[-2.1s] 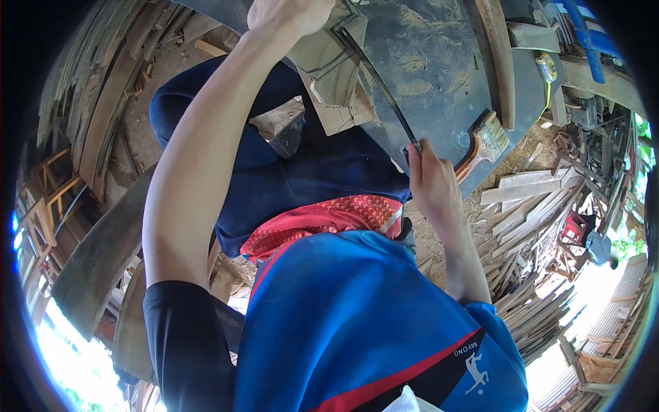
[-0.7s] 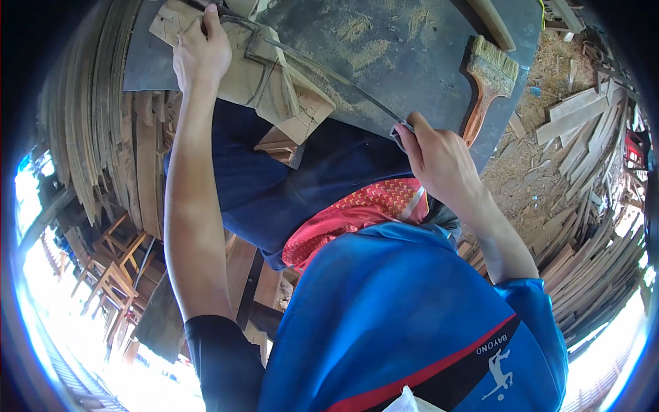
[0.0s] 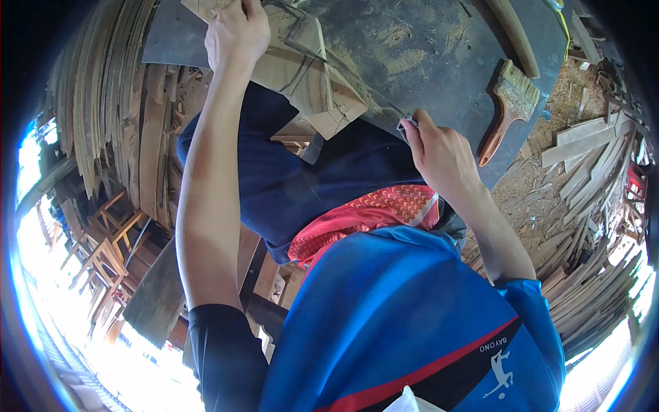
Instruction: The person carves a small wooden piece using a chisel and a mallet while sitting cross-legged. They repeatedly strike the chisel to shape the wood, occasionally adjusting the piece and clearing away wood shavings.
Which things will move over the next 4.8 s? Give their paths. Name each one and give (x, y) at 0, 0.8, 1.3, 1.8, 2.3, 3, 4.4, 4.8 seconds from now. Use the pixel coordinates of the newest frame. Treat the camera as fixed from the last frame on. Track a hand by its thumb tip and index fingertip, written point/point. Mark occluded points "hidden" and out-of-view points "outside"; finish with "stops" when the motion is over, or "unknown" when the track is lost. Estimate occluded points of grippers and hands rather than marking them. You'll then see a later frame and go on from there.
hand saw blade with wrapped handle: (360, 84) (362, 93) (389, 85) (361, 71) (291, 12) (286, 26) (269, 27) (283, 30)
small angular wooden piece with drawn outline: (295, 62) (292, 59) (299, 60) (265, 44) (216, 12) (232, 24) (237, 23) (250, 36)
left hand: (249, 3)/outside outside/(253, 1) (344, 109)/(284, 27) (296, 84)/(258, 32) (185, 4)/(187, 5) (241, 35)/(220, 19) (243, 48)/(223, 26) (261, 66)/(239, 34)
right hand: (402, 125)/(421, 131) (409, 133)/(427, 139) (422, 134)/(434, 141) (406, 121)/(418, 125) (331, 59)/(354, 69) (332, 69)/(359, 76) (311, 70)/(335, 73) (325, 78)/(347, 81)

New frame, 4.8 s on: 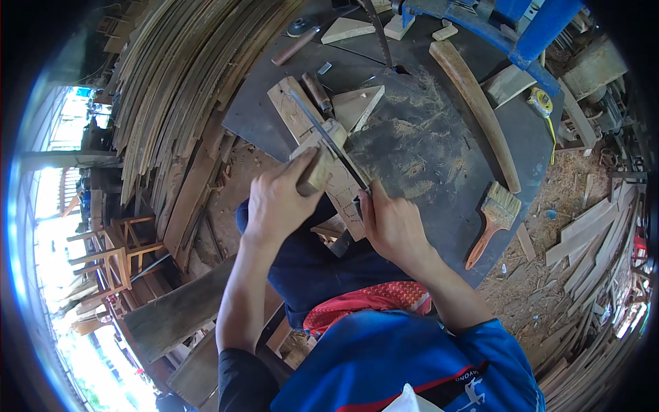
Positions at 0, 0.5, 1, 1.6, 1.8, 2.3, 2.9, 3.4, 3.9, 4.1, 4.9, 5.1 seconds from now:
hand saw blade with wrapped handle: (341, 156) (374, 173) (350, 165) (318, 138) (315, 132) (312, 115) (327, 142) (404, 191) (396, 190) (397, 183) (401, 181) (398, 165)
small angular wooden piece with drawn outline: (321, 157) (328, 164) (328, 162) (303, 137) (302, 135) (304, 138) (302, 147) (333, 183) (331, 188) stops
left hand: (323, 179)/(312, 150) (336, 202)/(331, 165) (337, 181)/(321, 155) (306, 145)/(292, 135) (303, 143)/(296, 128) (306, 143)/(293, 133) (312, 149)/(298, 141) (341, 223)/(343, 193) (341, 233)/(348, 201) (357, 236)/(355, 188) (194, 238)/(238, 167) (202, 249)/(251, 172)
right hand: (362, 197)/(376, 201) (392, 215)/(400, 218) (367, 206)/(379, 210) (346, 185)/(352, 183) (338, 177)/(347, 175) (328, 162)/(333, 162) (348, 190)/(361, 196) (415, 234)/(420, 236) (409, 231)/(412, 233) (409, 223)/(413, 227) (410, 222)/(415, 224) (396, 211)/(408, 210)

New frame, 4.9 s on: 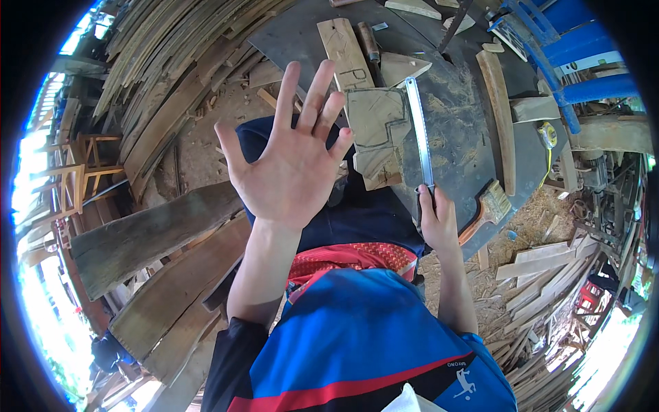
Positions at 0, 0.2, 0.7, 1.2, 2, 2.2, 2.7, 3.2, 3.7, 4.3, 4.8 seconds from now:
hand saw blade with wrapped handle: (422, 147) (433, 131) (467, 101) (461, 91) (452, 76) (452, 75) (455, 78) (468, 113) (441, 132) (423, 143) (411, 144)
small angular wooden piece with drawn outline: (376, 122) (376, 122) (376, 122) (376, 122) (376, 122) (376, 122) (376, 122) (376, 122) (376, 122) (375, 120) (367, 111)
left hand: (213, 125)/(299, 65) (222, 140)/(317, 74) (225, 154)/(328, 81) (216, 164)/(320, 83) (407, 306)/(448, 179) (377, 315)/(403, 166) (285, 289)/(349, 96) (238, 135)/(313, 86) (281, 135)/(313, 107) (369, 173)/(348, 143) (320, 97)/(322, 93)
right hand: (422, 187)/(422, 191) (419, 170)/(427, 174) (398, 133)/(429, 134) (412, 116)/(418, 122) (419, 86)/(408, 94) (421, 83)/(413, 105) (426, 85)/(418, 117) (439, 138)/(436, 155) (424, 165)/(425, 180) (422, 176)/(427, 189) (420, 180)/(424, 184)

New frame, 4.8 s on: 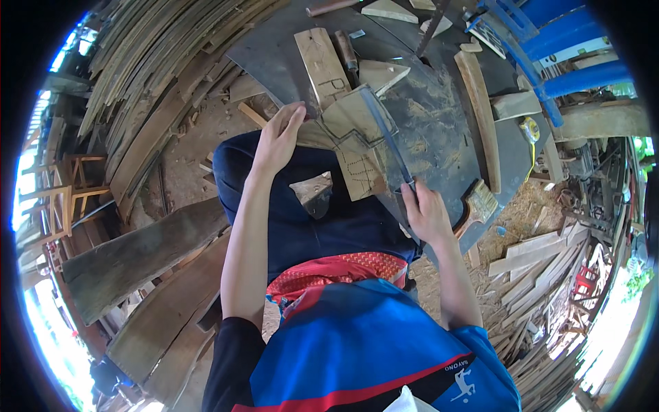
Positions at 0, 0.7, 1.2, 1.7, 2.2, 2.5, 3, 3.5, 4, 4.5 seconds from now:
hand saw blade with wrapped handle: (393, 151) (364, 150) (356, 149) (361, 138) (367, 157) (370, 146) (367, 105) (377, 106) (395, 104) (404, 106)
small angular wooden piece with drawn outline: (348, 122) (359, 119) (363, 121) (369, 108) (373, 117) (378, 115) (387, 114) (399, 118) (411, 113) (410, 116)
left hand: (301, 109)/(303, 105) (311, 107)/(310, 134) (314, 110)/(315, 117) (328, 95)/(321, 105) (339, 149)/(325, 128) (347, 139)/(327, 124) (354, 117)/(335, 107) (366, 121)/(348, 110) (384, 115)/(360, 113) (382, 113)/(364, 120)
right hand: (404, 186)/(409, 190) (385, 180)/(394, 185) (374, 178)/(385, 186) (375, 181)/(384, 189) (380, 206)/(387, 209) (381, 194)/(390, 201) (368, 154)/(378, 159) (373, 149)/(380, 154) (392, 141)/(396, 152) (404, 138)/(406, 151)

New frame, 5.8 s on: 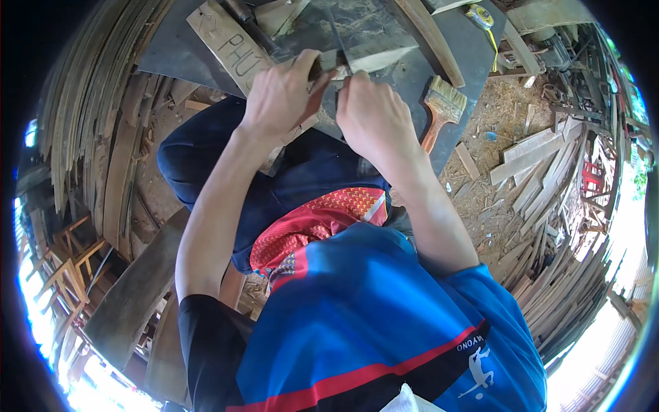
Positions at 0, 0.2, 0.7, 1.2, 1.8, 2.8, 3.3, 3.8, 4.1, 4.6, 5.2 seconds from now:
hand saw blade with wrapped handle: (343, 54) (337, 44) (342, 30) (392, 32) (396, 68) (333, 51) (291, 61) (287, 65) (285, 66) (289, 71) (294, 80)
small angular wooden piece with drawn outline: (362, 58) (358, 49) (364, 37) (311, 32) (313, 49) (264, 79) (263, 78) (268, 78) (270, 79) (259, 74) (260, 73)
left hand: (326, 74)/(310, 59) (327, 62)/(308, 50) (329, 52)/(317, 29) (281, 31)/(265, 17) outside/(313, 12) (240, 59)/(203, 56) (224, 45)/(214, 68) (226, 40)/(215, 68) (226, 41)/(211, 66) (210, 45)/(204, 63) (215, 44)/(216, 63)
right hand: (348, 95)/(358, 96) (341, 81)/(354, 90) (342, 71)/(354, 80) (401, 55)/(395, 72) (398, 102)/(404, 122) (332, 85)/(347, 99) (313, 89)/(326, 94) (307, 91)/(322, 97) (302, 90)/(318, 95) (309, 94)/(325, 100) (318, 106)/(330, 96)

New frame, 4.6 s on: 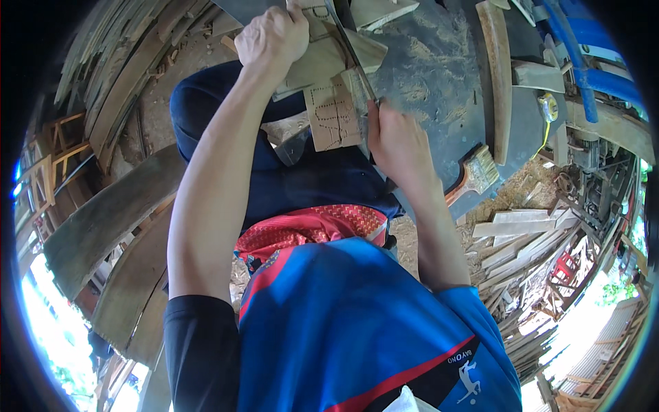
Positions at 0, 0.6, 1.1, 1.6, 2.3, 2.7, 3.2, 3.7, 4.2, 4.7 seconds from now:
hand saw blade with wrapped handle: (360, 70) (362, 82) (360, 87) (360, 78) (361, 59) (354, 55) (367, 81) (350, 62) (368, 80) (369, 62)
small angular wooden piece with drawn outline: (327, 56) (326, 53) (331, 57) (336, 56) (334, 58) (330, 56) (328, 57) (319, 52) (328, 56) (312, 51)
left hand: outside/(277, 14) (299, 1)/(286, 19) (304, 5)/(290, 26) (308, 2)/(293, 27) (305, 10)/(292, 37) (302, 7)/(285, 32) (301, 9)/(284, 31) (285, 17)/(276, 30) (302, 11)/(284, 29) (287, 1)/(273, 24)
right hand: (371, 106)/(381, 117) (376, 125)/(388, 117) (468, 144)/(441, 154) (380, 127)/(397, 126) (387, 99)/(403, 106) (377, 98)/(392, 103) (384, 116)/(399, 123) (368, 93)/(386, 98) (381, 124)/(394, 133) (380, 98)/(395, 107)

